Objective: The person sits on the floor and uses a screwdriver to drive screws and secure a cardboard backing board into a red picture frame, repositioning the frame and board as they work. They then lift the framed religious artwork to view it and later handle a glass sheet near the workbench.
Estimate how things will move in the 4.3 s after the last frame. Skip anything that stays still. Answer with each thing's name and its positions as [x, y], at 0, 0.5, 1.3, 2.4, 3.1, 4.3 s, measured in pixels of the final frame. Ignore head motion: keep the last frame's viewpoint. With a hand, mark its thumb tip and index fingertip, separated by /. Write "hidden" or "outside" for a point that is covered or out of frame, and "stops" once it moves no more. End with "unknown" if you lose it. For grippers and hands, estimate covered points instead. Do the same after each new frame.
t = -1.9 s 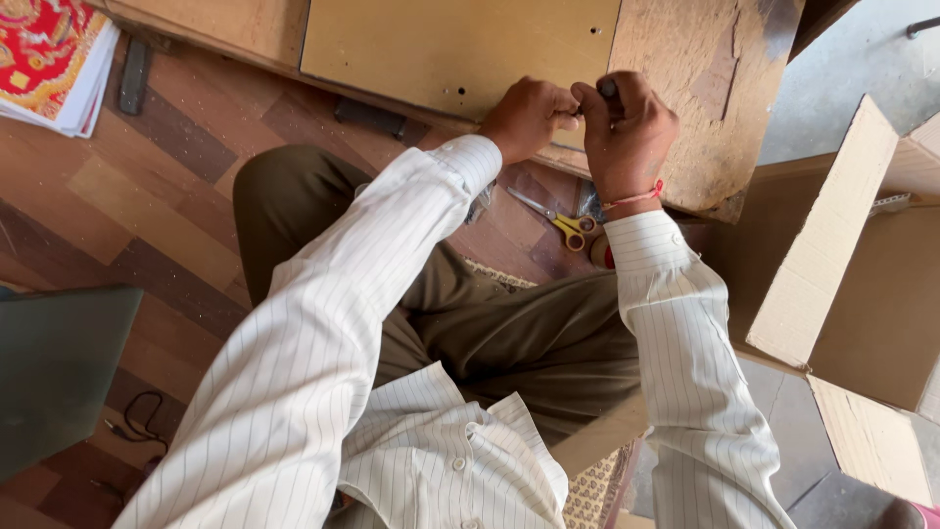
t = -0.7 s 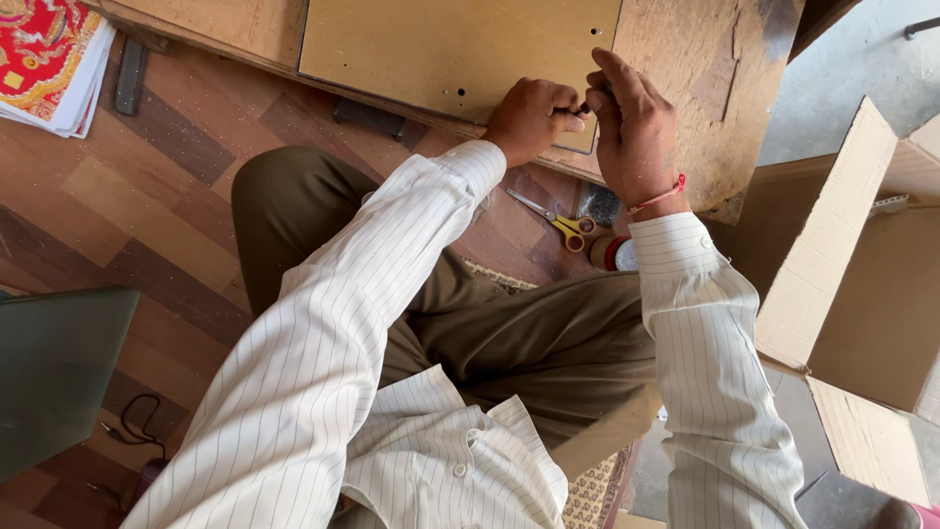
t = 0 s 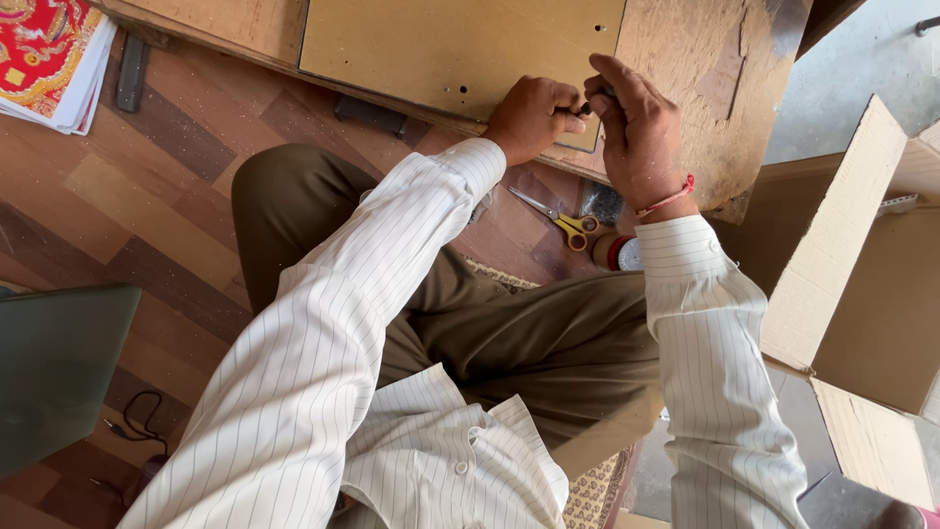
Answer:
black-handled screwdriver: [599, 97] [609, 100] [610, 101] [616, 101] [665, 156] [476, 217]
picture frame with tan backing board: [461, 46] [461, 46] [461, 46] [461, 46] [479, 43] [575, 63]
left hand: [583, 126]/[565, 121] [584, 125]/[581, 116] [583, 122]/[578, 117] [589, 121]/[580, 118] [427, 14]/outside [479, 101]/[442, 40]
right hand: [601, 92]/[599, 57] [601, 90]/[612, 95] [601, 97]/[610, 99] [613, 98]/[621, 91] [702, 129]/[693, 131] [476, 221]/[465, 214]

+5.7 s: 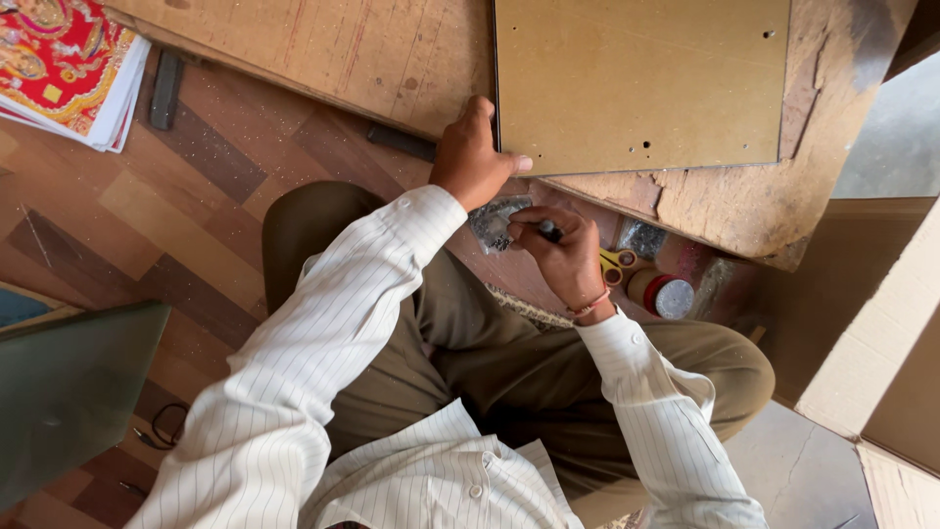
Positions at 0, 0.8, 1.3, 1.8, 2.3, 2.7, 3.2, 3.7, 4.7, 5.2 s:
black-handled screwdriver: [545, 229] [563, 209] [560, 204] [552, 224] [558, 225] [555, 222] [562, 218] [583, 203] [574, 207] [573, 209]
picture frame with tan backing board: [640, 73] [630, 44] [641, 59] [625, 90] [634, 96] [636, 90] stops
left hand: [528, 158]/[496, 114] [535, 161]/[540, 153] [524, 108]/[519, 107] [529, 135]/[525, 128] [520, 130]/[519, 123] [532, 132]/[531, 119] [523, 130]/[522, 121] [527, 132]/[523, 129] [553, 158]/[555, 156] [551, 158]/[548, 159]
right hand: [514, 229]/[512, 218] [569, 174]/[552, 180] [549, 172]/[545, 180] [538, 201]/[535, 199] [541, 202]/[541, 204] [537, 201]/[537, 198] [542, 194]/[540, 200] [561, 174]/[564, 179] [551, 182]/[557, 191] [552, 182]/[560, 191]

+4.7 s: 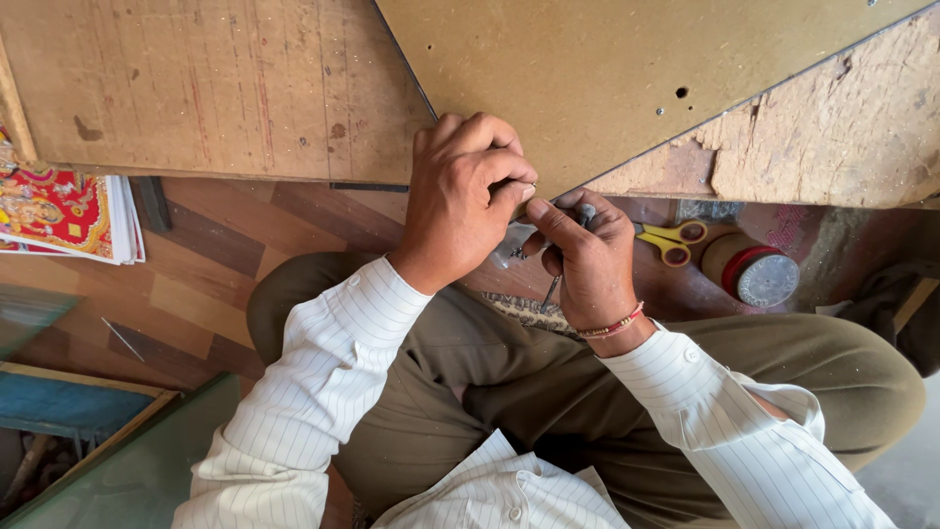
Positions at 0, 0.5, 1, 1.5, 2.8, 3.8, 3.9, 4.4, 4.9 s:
black-handled screwdriver: [577, 231] [576, 234] [580, 233] [606, 217] [586, 141] [557, 134] [557, 137] [581, 138] [603, 140]
picture frame with tan backing board: [624, 56] [623, 64] [630, 70] [623, 64] [579, 104] stops
left hand: [527, 183]/[526, 183] [527, 181]/[521, 187] [529, 174]/[526, 175] [557, 158]/[551, 158] [564, 176]/[560, 149] [570, 162]/[565, 150] [570, 163]/[563, 153] [578, 164]/[579, 142] [587, 167]/[582, 153]
right hand: [538, 206]/[551, 213] [539, 205]/[555, 212] [541, 207]/[552, 215] [563, 190]/[576, 194] [568, 137]/[574, 65] [549, 139]/[541, 83] [554, 139]/[540, 92] [543, 137]/[571, 96] [554, 138]/[586, 100]

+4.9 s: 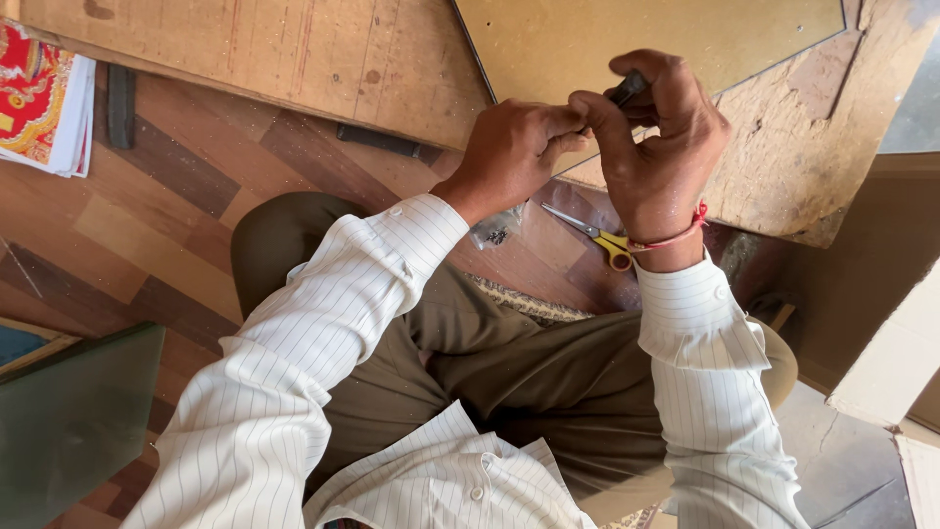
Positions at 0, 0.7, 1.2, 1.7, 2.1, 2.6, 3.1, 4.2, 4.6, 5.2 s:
black-handled screwdriver: [623, 93] [619, 94] [624, 91] [615, 105] [623, 91] [626, 96] [610, 98] [621, 105] [733, 83] [651, 134]
left hand: [585, 137]/[582, 126] [584, 140]/[584, 130] [588, 135]/[590, 126] [589, 141]/[590, 127] [597, 143]/[575, 139] [594, 138]/[594, 125] [593, 138]/[587, 131] [592, 148]/[584, 136] [564, 133]/[572, 132] [561, 125]/[554, 138]
right hand: [583, 89]/[620, 57] [583, 85]/[615, 60] [586, 91]/[623, 53] [603, 100]/[623, 64] [597, 84]/[626, 56] [617, 94]/[637, 64] [614, 95]/[625, 54] [602, 89]/[617, 71] [743, 38]/[743, 22] [640, 94]/[640, 95]

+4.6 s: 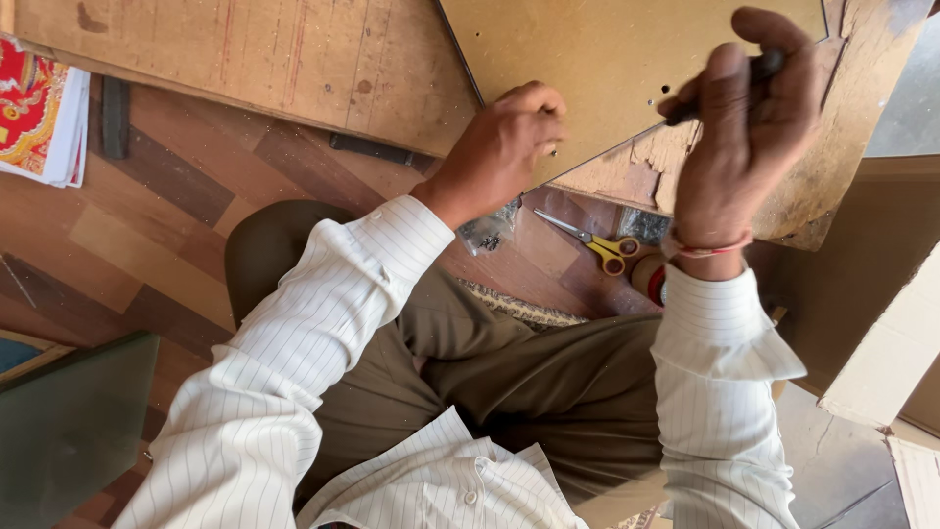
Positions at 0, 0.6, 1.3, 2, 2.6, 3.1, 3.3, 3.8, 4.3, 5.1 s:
black-handled screwdriver: [712, 93] [637, 142] [716, 133] [761, 126] [635, 149] [621, 151] [619, 152] [608, 163] stops
picture frame with tan backing board: [620, 44] [621, 56] [619, 71] [620, 79] [621, 57] stops
left hand: [552, 141]/[560, 140] [549, 133]/[542, 146] [546, 147]/[548, 147] [543, 142]/[543, 153] [544, 147]/[546, 145] [553, 144]/[549, 153] [551, 145]/[549, 149] [551, 144]/[550, 147] [551, 146]/[554, 148] [550, 146]/[551, 155]
right hand: [720, 50]/[720, 34] [625, 102]/[626, 104] [726, 73]/[717, 77] [809, 68]/[782, 76] [630, 120]/[649, 85] [627, 122]/[643, 92] [603, 142]/[635, 99] [601, 155]/[631, 115] [608, 150]/[641, 115] [599, 147]/[627, 114]

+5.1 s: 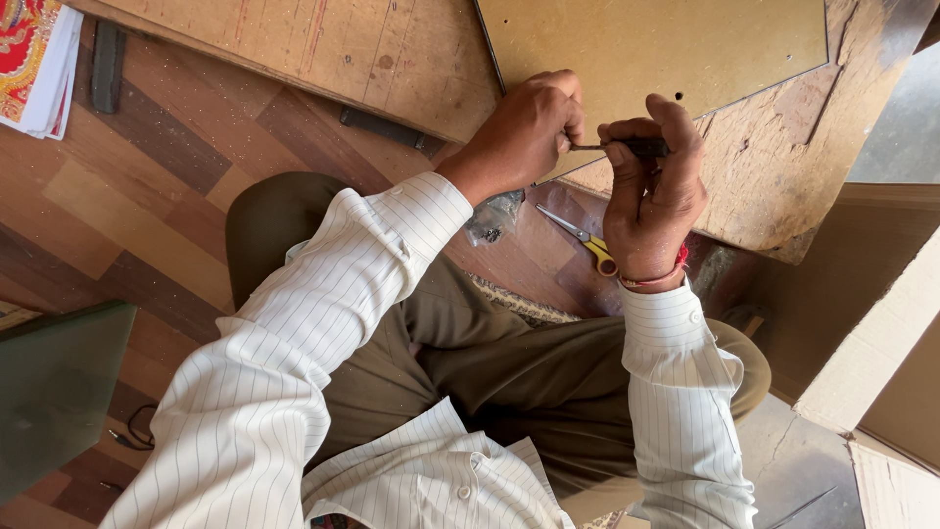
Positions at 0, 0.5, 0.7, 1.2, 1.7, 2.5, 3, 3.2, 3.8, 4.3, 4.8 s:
black-handled screwdriver: [632, 147] [628, 148] [628, 148] [626, 145] [644, 136] [640, 136] [639, 138] [625, 142] [622, 149] [613, 153] [599, 159]
left hand: [563, 138]/[565, 146] [561, 139]/[563, 146] [561, 138]/[562, 146] [559, 137]/[566, 146] [592, 152]/[592, 141] [577, 141]/[586, 142] [589, 148]/[590, 146] [594, 154]/[578, 146] [580, 150]/[574, 149] [588, 163]/[575, 155] [591, 158]/[579, 152]
right hand: [622, 139]/[655, 107] [620, 138]/[649, 108] [622, 140]/[650, 108] [609, 135]/[640, 112] [611, 115]/[657, 110] [627, 138]/[663, 103] [613, 131]/[647, 106] [621, 128]/[629, 112] [606, 143]/[630, 135] [618, 147]/[627, 129] [608, 153]/[608, 130]

